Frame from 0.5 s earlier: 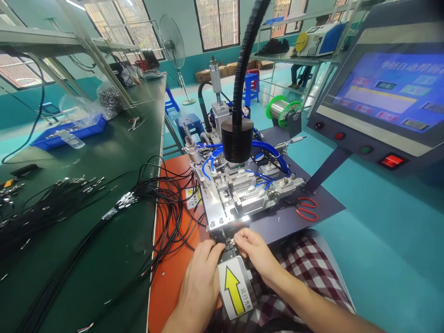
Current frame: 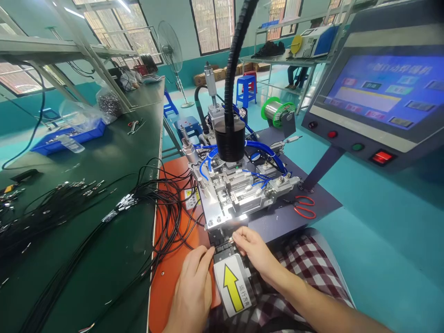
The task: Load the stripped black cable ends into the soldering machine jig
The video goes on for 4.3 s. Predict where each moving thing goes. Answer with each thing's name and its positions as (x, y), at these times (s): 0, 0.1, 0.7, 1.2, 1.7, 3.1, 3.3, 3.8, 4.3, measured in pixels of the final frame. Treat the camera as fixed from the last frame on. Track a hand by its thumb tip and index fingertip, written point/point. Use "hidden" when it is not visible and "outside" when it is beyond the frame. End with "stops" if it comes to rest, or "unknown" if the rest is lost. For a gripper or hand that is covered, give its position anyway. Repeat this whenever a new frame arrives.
black cable with stripped end: (221, 244) (221, 244) (218, 246) (201, 221) hidden hidden hidden hidden hidden
bunch of looped black cables: (170, 220) (170, 220) (170, 220) (170, 220) (170, 220) (168, 265) (163, 257) (165, 251) (164, 241)
left hand: (203, 269)/(213, 251) (203, 272)/(214, 251) (201, 276)/(213, 251) (198, 265)/(207, 244) (176, 244)/(185, 241) (168, 261)/(159, 264) (173, 255)/(168, 259) (170, 250)/(163, 254) (169, 234)/(171, 229)
right hand: (232, 231)/(239, 244) (231, 231)/(239, 244) (252, 231)/(252, 243) (255, 235)/(259, 250) (270, 243)/(271, 257) (189, 321)/(171, 312) (199, 311)/(183, 306) (172, 325)/(161, 313) outside/(146, 309)

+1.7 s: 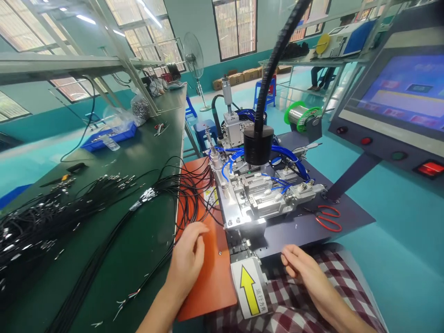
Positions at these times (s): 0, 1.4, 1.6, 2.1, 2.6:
bunch of looped black cables: (187, 211) (188, 255) (184, 247) (185, 243) (183, 233)
left hand: (197, 237)/(204, 235) (191, 251)/(182, 253) (195, 246)/(189, 249) (190, 241)/(184, 245) (189, 227)/(191, 223)
right hand: (288, 249)/(288, 263) (207, 310)/(192, 297) (216, 302)/(202, 294) (191, 310)/(182, 297) (191, 320)/(170, 290)

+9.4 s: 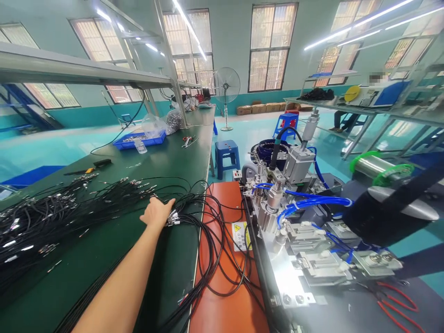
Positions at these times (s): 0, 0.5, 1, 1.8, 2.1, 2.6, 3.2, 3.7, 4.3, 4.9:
bunch of looped black cables: (203, 246) (209, 245) (220, 249) stops
left hand: (173, 195)/(167, 192) (184, 209)/(179, 204) outside/(271, 318) outside outside outside outside outside outside outside

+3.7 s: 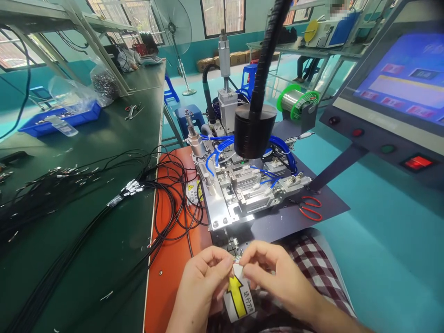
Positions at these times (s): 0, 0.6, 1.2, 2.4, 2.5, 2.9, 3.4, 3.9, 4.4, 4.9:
black cable with stripped end: (234, 263) (232, 260) (230, 263) (235, 265) (235, 265) (241, 279) (236, 269) (235, 265) stops
left hand: (235, 254)/(231, 271) (234, 256)/(231, 271) (230, 251)/(228, 268) (236, 259)/(231, 276) (237, 259)/(231, 275) (246, 277)/(239, 287) (239, 264)/(236, 275) stops
right hand: (238, 264)/(243, 269) (235, 257)/(239, 264) (232, 272)/(236, 282) (235, 263)/(243, 273) (235, 263)/(243, 273) (238, 267)/(245, 274) (237, 273)/(244, 281) (237, 263)/(241, 267) (236, 262)/(242, 271) (237, 259)/(242, 270)

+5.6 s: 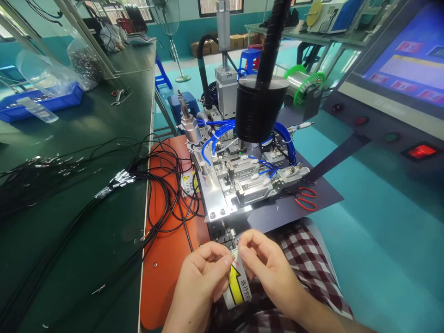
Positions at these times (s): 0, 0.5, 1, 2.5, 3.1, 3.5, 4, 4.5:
black cable with stripped end: (233, 257) (233, 254) (233, 254) (232, 258) (232, 239) (232, 232) stops
left hand: (236, 252)/(231, 264) (235, 250)/(229, 263) (235, 252)/(230, 261) (232, 253)/(230, 267) (222, 246)/(233, 242) (218, 244)/(232, 234) stops
right hand: (237, 246)/(240, 255) (240, 253)/(241, 262) (241, 252)/(242, 262) (239, 250)/(238, 261) (240, 229)/(242, 239) (236, 226)/(240, 236) stops

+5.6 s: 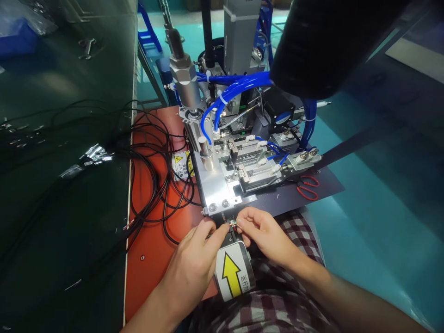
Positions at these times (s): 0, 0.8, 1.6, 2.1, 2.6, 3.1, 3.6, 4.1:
left hand: (215, 240)/(230, 226) (214, 240)/(229, 226) (214, 240)/(229, 226) (215, 239)/(230, 226) (215, 238)/(229, 226) (216, 240)/(230, 227) (215, 240)/(228, 228) (202, 244)/(226, 226)
right hand: (234, 217)/(240, 230) (235, 217)/(240, 228) (239, 219)/(239, 226) (237, 219)/(239, 227) (237, 218)/(240, 227) (236, 219)/(239, 228) (235, 218)/(238, 225) (235, 216)/(235, 221)

